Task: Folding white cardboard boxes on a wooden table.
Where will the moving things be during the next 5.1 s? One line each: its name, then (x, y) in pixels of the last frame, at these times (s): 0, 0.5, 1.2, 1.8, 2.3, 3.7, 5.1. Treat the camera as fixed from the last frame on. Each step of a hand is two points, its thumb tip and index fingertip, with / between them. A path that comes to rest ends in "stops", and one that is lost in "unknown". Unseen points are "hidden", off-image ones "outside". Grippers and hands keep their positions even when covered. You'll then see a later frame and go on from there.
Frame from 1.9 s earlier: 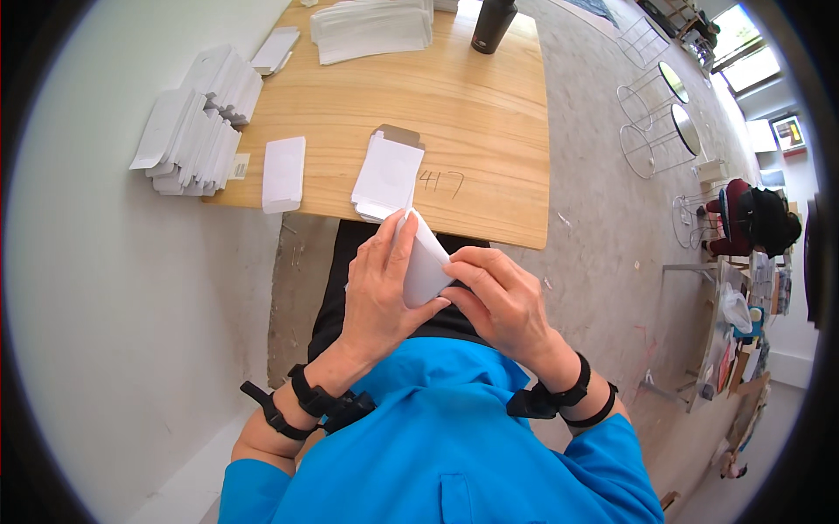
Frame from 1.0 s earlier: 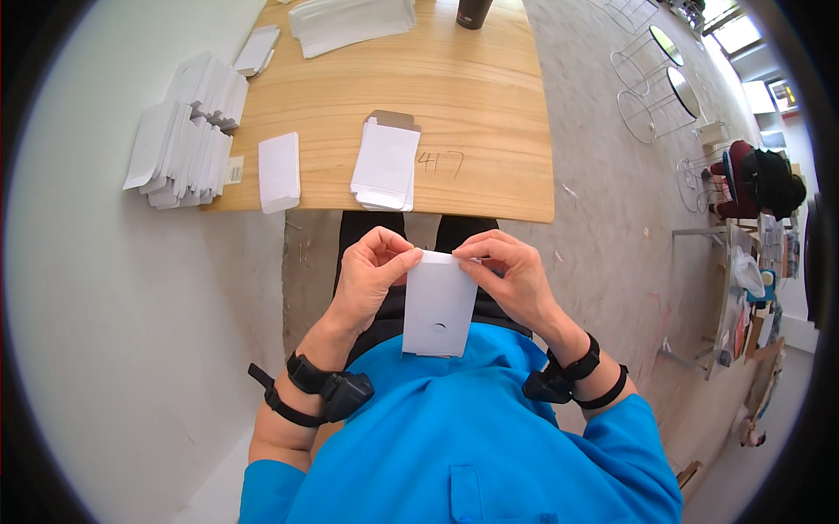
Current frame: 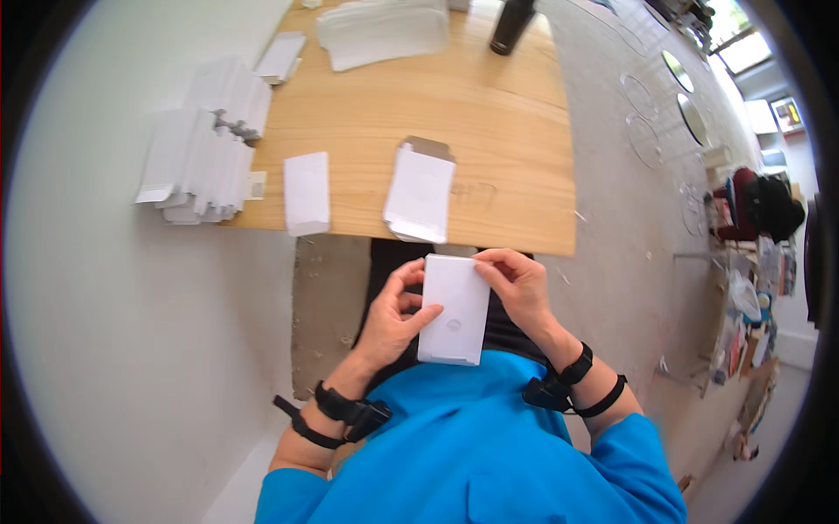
white cardboard box: (454, 309) (294, 197) (303, 191) stops
white cardboard box: (421, 190) (419, 195) (464, 243) (485, 251) (514, 256) (513, 316) (506, 353)
left hand: (435, 300)/(423, 263) (282, 199)/(268, 188) (439, 246)/(441, 237) (477, 301)/(453, 219) (514, 288)/(482, 220) (478, 304)/(474, 253) (468, 308)/(473, 300)
right hand: (477, 265)/(475, 260) (436, 194)/(460, 193) (474, 235)/(497, 205) (489, 240)/(505, 234) (528, 259)/(516, 239) (524, 294)/(526, 273) (509, 309)/(507, 309)

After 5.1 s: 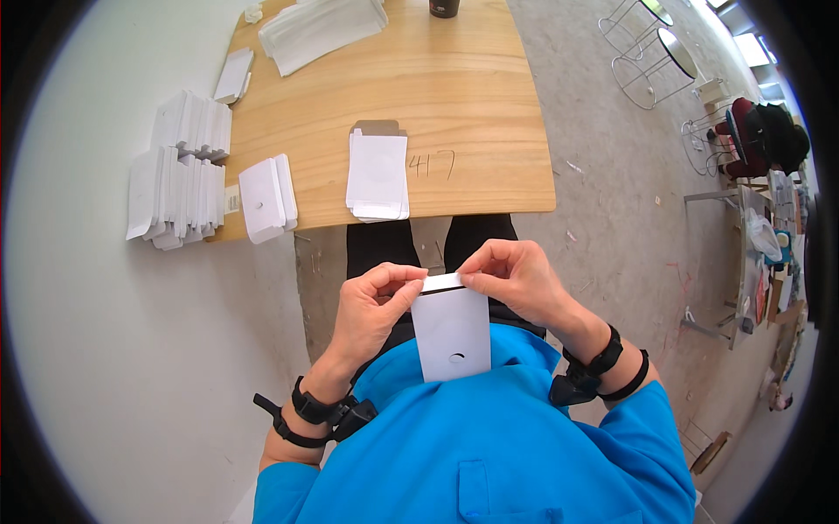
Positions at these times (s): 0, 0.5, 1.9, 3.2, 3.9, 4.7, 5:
white cardboard box: (451, 327) (450, 336) (345, 257) (236, 206) stops
white cardboard box: (378, 172) (378, 172) (378, 172) (404, 212) (429, 200) (444, 211) (454, 225)
left hand: (418, 283)/(426, 273) (419, 298)/(424, 293) (336, 254)/(320, 226) (394, 226)/(390, 199) (444, 257)/(386, 175) (422, 219)/(425, 204) (419, 219)/(436, 215)
right hand: (465, 278)/(465, 277) (477, 286)/(464, 279) (371, 259)/(374, 237) (421, 201)/(434, 170) (434, 183)/(450, 175) (474, 212)/(466, 208) (474, 231)/(463, 229)

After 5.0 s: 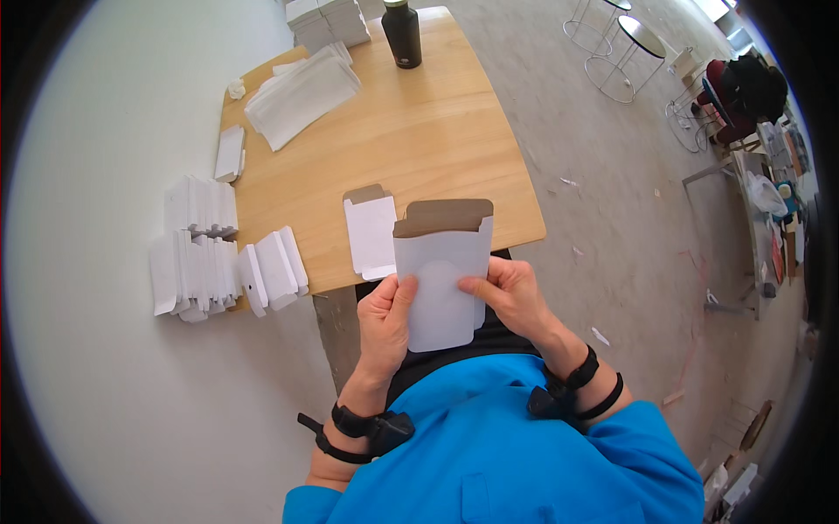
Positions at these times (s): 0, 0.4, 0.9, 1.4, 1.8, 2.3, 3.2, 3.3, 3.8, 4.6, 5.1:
white cardboard box: (442, 278) (435, 304) (439, 336) (438, 361) (437, 369) (436, 374) (438, 381) stops
left hand: (409, 278)/(425, 270) (421, 311)/(381, 261) (424, 332)/(403, 294) (416, 334)/(414, 317) (408, 331)/(410, 314) (412, 338)/(418, 324) (418, 355)/(426, 335) (415, 354)/(426, 336) (420, 368)/(424, 341) stops
right hand: (460, 280)/(452, 278) (459, 292)/(478, 230) (463, 314)/(460, 289) (461, 309)/(461, 308) (457, 314)/(451, 320) (455, 332)/(449, 330) (458, 340)/(458, 343) (458, 342)/(458, 346) (465, 372)/(457, 342) (473, 357)/(470, 341) (475, 355)/(468, 341)

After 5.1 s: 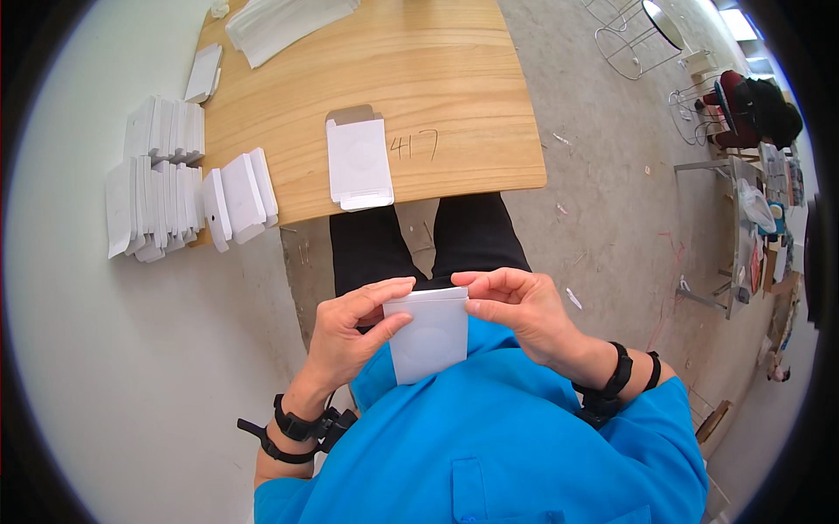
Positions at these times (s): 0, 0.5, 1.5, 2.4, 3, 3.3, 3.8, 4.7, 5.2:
white cardboard box: (429, 334) (425, 335) (427, 335) (400, 240) (403, 234) (406, 238) (404, 252) (423, 308) (429, 326)
left hand: (406, 318)/(411, 286) (404, 321)/(412, 288) (407, 318)/(417, 289) (436, 280)/(352, 202) (437, 256)/(354, 193) (430, 263)/(360, 193) (419, 278)/(379, 197) (404, 270)/(410, 255) (423, 288)/(428, 272)
right hand: (472, 305)/(464, 288) (464, 316)/(461, 305) (462, 311)/(456, 290) (430, 219)/(428, 218) (430, 242)/(437, 225) (439, 243)/(436, 226) (443, 255)/(440, 245) (435, 255)/(430, 245) (437, 282)/(432, 265)

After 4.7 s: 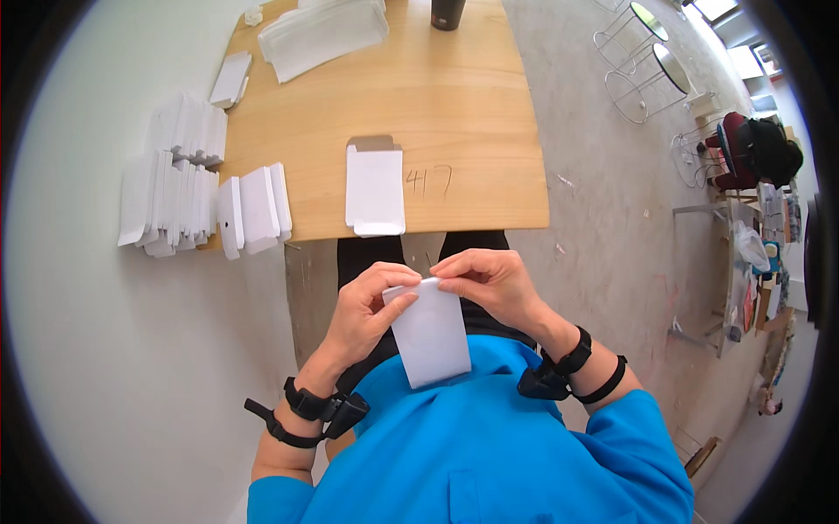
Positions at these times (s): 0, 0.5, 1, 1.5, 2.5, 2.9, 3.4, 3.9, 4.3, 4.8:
white cardboard box: (258, 207) (258, 207) (258, 207) (258, 207) (258, 207) (258, 207) (258, 207) (258, 207) (251, 202) (241, 197)
white cardboard box: (429, 333) (432, 350) (427, 347) (440, 318) (434, 326) (365, 262) (226, 212) (229, 211) (239, 212) (237, 206)
white cardboard box: (282, 200) (282, 200) (282, 200) (282, 200) (282, 200) (282, 200) (282, 200) (282, 200) (277, 197) (272, 187)
left hand: (413, 296)/(420, 282) (430, 314)/(435, 300) (423, 298)/(427, 293) (421, 296)/(427, 282) (425, 285)/(430, 266) (343, 254)/(328, 229) (236, 204)/(208, 193) (273, 217)/(221, 217) (234, 235)/(241, 246) (242, 229)/(226, 248)
right hand: (444, 284)/(439, 275) (443, 310)/(439, 293) (450, 309)/(439, 293) (457, 292)/(435, 273) (435, 280)/(440, 257) (392, 236)/(392, 196) (394, 202)/(410, 189) (320, 212)/(344, 180) (257, 209)/(308, 173) (250, 199)/(301, 161)

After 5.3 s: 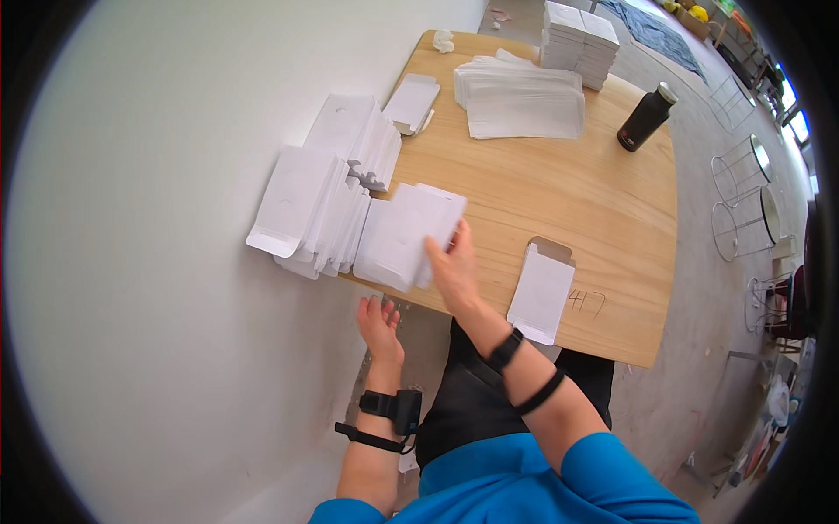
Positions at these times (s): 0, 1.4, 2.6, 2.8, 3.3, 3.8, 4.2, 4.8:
white cardboard box: (541, 292) (575, 288) (576, 372) (572, 386) (586, 367) (596, 376) (593, 372) (598, 417)
left hand: (371, 299)/(365, 295) (533, 299)/(519, 278) (536, 364)/(546, 345) (554, 385)/(553, 337) (567, 388)/(547, 330) (568, 373)/(567, 351) (560, 361)/(566, 351) (573, 404)/(582, 362)
right hand: (428, 243)/(451, 220) (589, 287)/(594, 283) (580, 375)/(601, 350) (574, 373)/(588, 357) (593, 373)/(608, 350) (607, 364)/(598, 360) (593, 379)/(592, 357) (605, 391)/(638, 358)

